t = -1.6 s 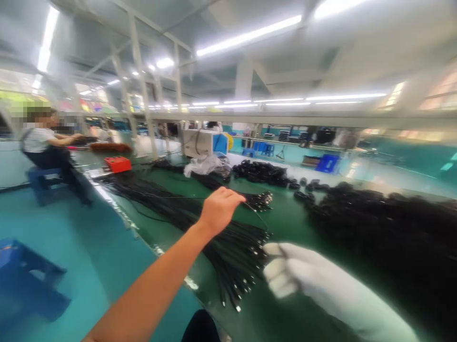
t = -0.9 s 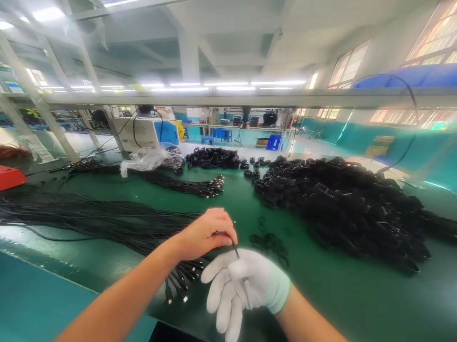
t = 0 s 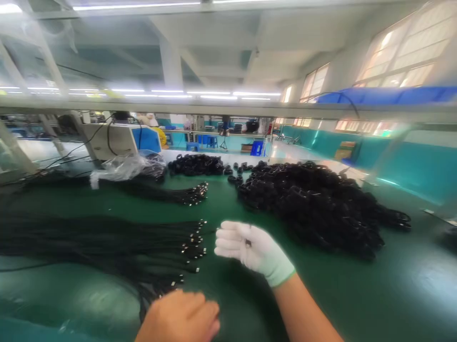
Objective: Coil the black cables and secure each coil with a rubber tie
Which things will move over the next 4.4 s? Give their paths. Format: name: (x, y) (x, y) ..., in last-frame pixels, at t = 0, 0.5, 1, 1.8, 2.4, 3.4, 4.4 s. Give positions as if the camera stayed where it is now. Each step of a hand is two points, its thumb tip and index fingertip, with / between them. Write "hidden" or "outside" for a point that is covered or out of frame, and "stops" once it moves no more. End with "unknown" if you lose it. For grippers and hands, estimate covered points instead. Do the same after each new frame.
black cable: (248, 243) (220, 266) (224, 261) (219, 266) (217, 276) (206, 278) (200, 286)
right hand: (241, 224)/(231, 229) (216, 262)/(195, 265) (220, 241)/(216, 249) (215, 247)/(207, 243) (216, 261)/(209, 258) (210, 255)/(204, 251) (194, 295)/(180, 309)

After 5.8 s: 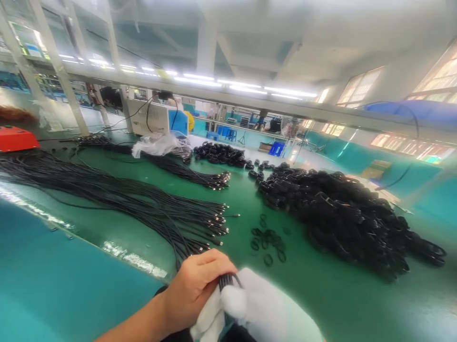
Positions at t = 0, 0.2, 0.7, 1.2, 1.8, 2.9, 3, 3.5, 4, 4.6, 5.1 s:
black cable: (228, 283) (222, 279) (231, 252) (235, 257) (239, 259) (273, 238) (289, 231) (286, 231) (286, 230) (270, 230) (263, 234)
black rubber tie: hidden hidden hidden hidden hidden hidden hidden hidden (259, 239) (253, 235) (244, 250)
left hand: (223, 275)/(240, 279) (218, 261)/(235, 266) (223, 245)/(237, 244) (224, 248)/(230, 239) (233, 250)/(232, 247) (247, 227)/(248, 222) (246, 223)/(245, 223) (256, 233)/(257, 236) (258, 240)/(260, 240) (253, 233)/(249, 239) (239, 263)/(240, 257)
right hand: (231, 301)/(210, 306) (254, 276)/(233, 256) (221, 272)/(214, 246) (228, 252)/(220, 255) (228, 263)/(225, 263) (273, 230)/(259, 230) (288, 222)/(274, 220) (288, 223)/(273, 220) (288, 220)/(275, 217) (262, 229)/(256, 225) (254, 247)/(249, 232)

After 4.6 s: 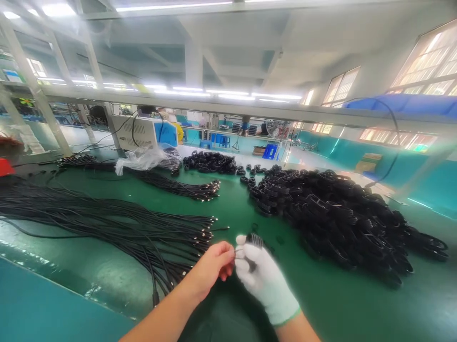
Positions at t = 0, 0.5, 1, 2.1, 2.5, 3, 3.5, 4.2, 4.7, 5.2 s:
black cable: (254, 246) (245, 252) (228, 263) (238, 261) (227, 269) (221, 260) (218, 264) (279, 192) hidden hidden
black rubber tie: (236, 254) (225, 274) (222, 267) hidden hidden hidden hidden hidden hidden hidden
left hand: (236, 252)/(233, 258) (218, 293)/(221, 284) (224, 282)/(231, 252) (223, 251)/(231, 242) (225, 253)/(232, 243) (223, 266)/(218, 270) (207, 261)/(222, 252) (172, 250)/(170, 246) (133, 261)/(139, 261) (143, 219)/(150, 219)
right hand: (245, 246)/(241, 241) (235, 270)/(231, 251) (218, 283)/(227, 243) (230, 284)/(220, 253) (232, 246)/(215, 262) (215, 277)/(212, 263) (212, 284)/(208, 256) (273, 199)/(279, 186) unknown

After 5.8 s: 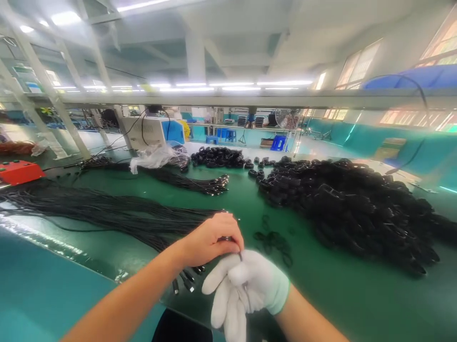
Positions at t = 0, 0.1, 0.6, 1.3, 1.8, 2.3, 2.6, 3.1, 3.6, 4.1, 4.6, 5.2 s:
black cable: (241, 258) (250, 249) (260, 240) (253, 242) (250, 259) (241, 267) (242, 260) (232, 274) (239, 256) (239, 246) (225, 274) (227, 282)
left hand: (240, 244)/(243, 251) (236, 232)/(241, 236) (233, 261)/(229, 267) (232, 260)/(229, 268) (228, 234)/(231, 243) (234, 255)/(228, 254) (219, 240)/(221, 250) (224, 260)/(222, 259) (213, 246)/(214, 257) (225, 263)/(223, 271) (221, 258)/(219, 258) (222, 259)/(218, 260)
right hand: (234, 274)/(209, 288) (246, 255)/(224, 263) (253, 222)/(241, 220) (254, 225)/(246, 226) (253, 251)/(226, 237) (235, 260)/(218, 257) (244, 246)/(227, 237) (228, 264)/(213, 261) (240, 236)/(228, 225) (231, 238)/(224, 230) (215, 271)/(208, 273) (224, 271)/(209, 280)

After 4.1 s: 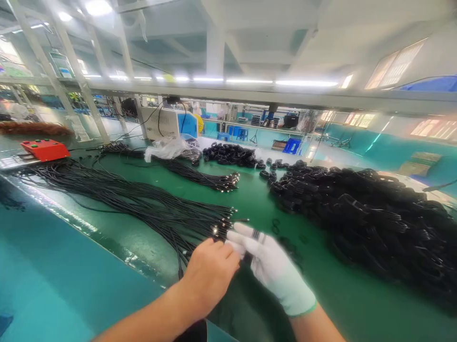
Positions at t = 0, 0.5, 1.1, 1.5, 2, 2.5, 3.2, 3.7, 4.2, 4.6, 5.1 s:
black cable: (251, 247) (235, 274) (237, 282) (233, 273) (224, 289) (224, 310) (213, 315) (226, 287) (238, 266) stops
left hand: (234, 261)/(231, 269) (230, 256)/(228, 256) (233, 258)/(228, 258) (222, 261)/(232, 259) (219, 280)/(221, 276) (208, 298)/(224, 297) (212, 300)/(231, 298) (217, 269)/(237, 275) (228, 245)/(232, 247) (230, 248)/(232, 243) (227, 252)/(230, 252)
right hand: (244, 238)/(236, 227) (226, 269)/(217, 269) (235, 271)/(219, 277) (226, 283)/(210, 296) (212, 325)/outside outside/(207, 339) outside (205, 339)/(205, 258) (233, 266)/(219, 259) (231, 261)/(220, 258) (224, 277)/(221, 274)

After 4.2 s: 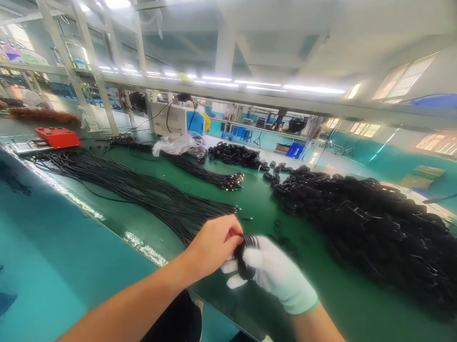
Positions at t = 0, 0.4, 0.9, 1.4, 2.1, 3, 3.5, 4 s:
black cable: (247, 256) (247, 254) (245, 257) (310, 235) (296, 231) (277, 240) (275, 240) (255, 247)
black rubber tie: hidden hidden hidden hidden (268, 223) (259, 256) (251, 259) (259, 265)
left hand: (238, 238)/(241, 240) (238, 241)/(240, 237) (234, 245)/(237, 245) (253, 223)/(251, 226) (267, 223)/(263, 227) (250, 260)/(252, 262) (247, 257)/(253, 259) (257, 270)/(258, 242)
right hand: (244, 255)/(230, 249) (242, 251)/(230, 249) (234, 265)/(230, 264) (313, 215)/(308, 216) (289, 221)/(283, 219) (272, 255)/(265, 247) (267, 241)/(262, 234) (247, 256)/(251, 224)

